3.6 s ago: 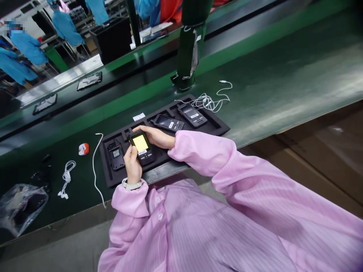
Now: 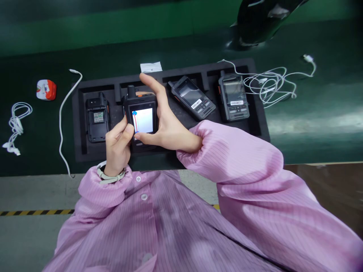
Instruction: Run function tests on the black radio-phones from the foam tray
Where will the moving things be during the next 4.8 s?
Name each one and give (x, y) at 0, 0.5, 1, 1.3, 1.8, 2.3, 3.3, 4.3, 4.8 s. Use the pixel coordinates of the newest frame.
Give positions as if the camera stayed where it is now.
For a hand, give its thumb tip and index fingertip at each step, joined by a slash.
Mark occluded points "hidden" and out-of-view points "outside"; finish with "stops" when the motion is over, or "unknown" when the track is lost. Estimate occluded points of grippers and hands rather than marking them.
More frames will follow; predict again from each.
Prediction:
right hand: (135, 136)/(137, 77) (146, 119)/(139, 94) (145, 113)/(139, 93) (152, 111)/(137, 90) (150, 114)/(138, 91) (144, 133)/(132, 77) (143, 125)/(132, 83) (137, 136)/(137, 76) (141, 135)/(135, 71)

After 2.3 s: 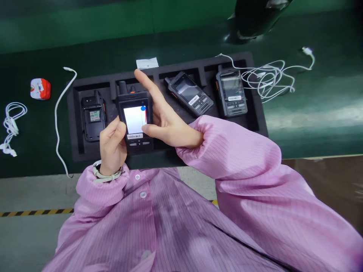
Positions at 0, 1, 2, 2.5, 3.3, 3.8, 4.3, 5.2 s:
left hand: (123, 121)/(133, 121) (124, 121)/(133, 119) (127, 121)/(135, 117) (124, 122)/(132, 121) (132, 127)/(134, 108) (126, 123)/(134, 117) (123, 123)/(133, 120) (128, 122)/(136, 117)
right hand: (139, 131)/(125, 74) (138, 123)/(126, 81) (132, 134)/(131, 73) (137, 134)/(128, 68) (133, 111)/(136, 91) (135, 127)/(127, 88) (139, 134)/(123, 81) (134, 126)/(129, 84)

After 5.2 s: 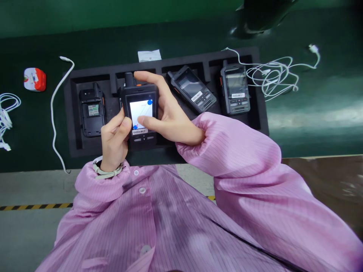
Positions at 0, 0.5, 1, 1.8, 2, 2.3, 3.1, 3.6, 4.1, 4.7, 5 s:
black radio-phone: (141, 116) (141, 116) (141, 116) (141, 116) (141, 116) (141, 116) (133, 113) (137, 115) (141, 117) stops
left hand: (129, 117)/(137, 111) (129, 117)/(136, 105) (128, 117)/(137, 106) (127, 116)/(137, 106) (126, 116)/(136, 107) (127, 116)/(137, 107) (120, 113)/(127, 105) (124, 113)/(133, 104) (128, 117)/(135, 103) stops
right hand: (136, 121)/(131, 76) (145, 101)/(132, 79) (139, 118)/(133, 73) (142, 110)/(133, 84) (144, 111)/(133, 83) (142, 117)/(132, 83) (144, 146)/(127, 121) (148, 111)/(146, 65) (141, 113)/(132, 82) (149, 108)/(133, 79) (150, 106)/(132, 78)

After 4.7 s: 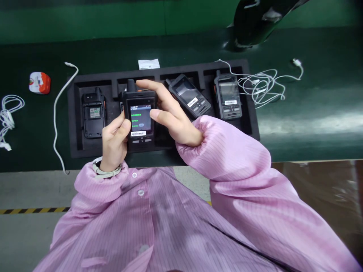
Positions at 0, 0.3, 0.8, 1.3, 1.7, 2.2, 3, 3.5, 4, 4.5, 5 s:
right hand: (148, 111)/(134, 85) (149, 110)/(134, 85) (149, 107)/(136, 80) (145, 112)/(135, 82) (141, 125)/(136, 80) (133, 137)/(136, 127) (144, 113)/(135, 81) (142, 113)/(134, 86) (139, 120)/(133, 84) (145, 115)/(134, 85) (145, 116)/(135, 86)

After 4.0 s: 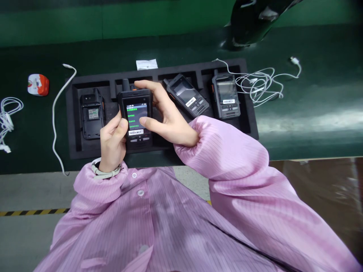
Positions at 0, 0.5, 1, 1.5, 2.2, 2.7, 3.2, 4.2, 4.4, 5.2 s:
left hand: (126, 118)/(132, 108) (126, 117)/(132, 108) (126, 118)/(132, 110) (126, 118)/(134, 114) (127, 117)/(133, 106) (127, 118)/(133, 106) (127, 118)/(133, 107) (124, 127)/(132, 117) (124, 127)/(132, 115) (127, 125)/(131, 108)
right hand: (136, 121)/(130, 85) (143, 116)/(132, 86) (143, 116)/(132, 87) (135, 125)/(131, 86) (138, 119)/(131, 89) (140, 116)/(132, 88) (143, 117)/(132, 88) (145, 120)/(135, 94) (144, 123)/(135, 93) (142, 127)/(134, 90)

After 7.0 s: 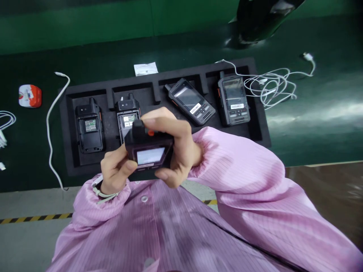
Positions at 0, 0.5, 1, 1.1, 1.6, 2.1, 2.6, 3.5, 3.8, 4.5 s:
black radio-phone: (149, 153) (152, 154) (145, 140) (145, 140) (143, 138) (143, 137) (143, 137) (141, 136) (138, 133) (138, 133)

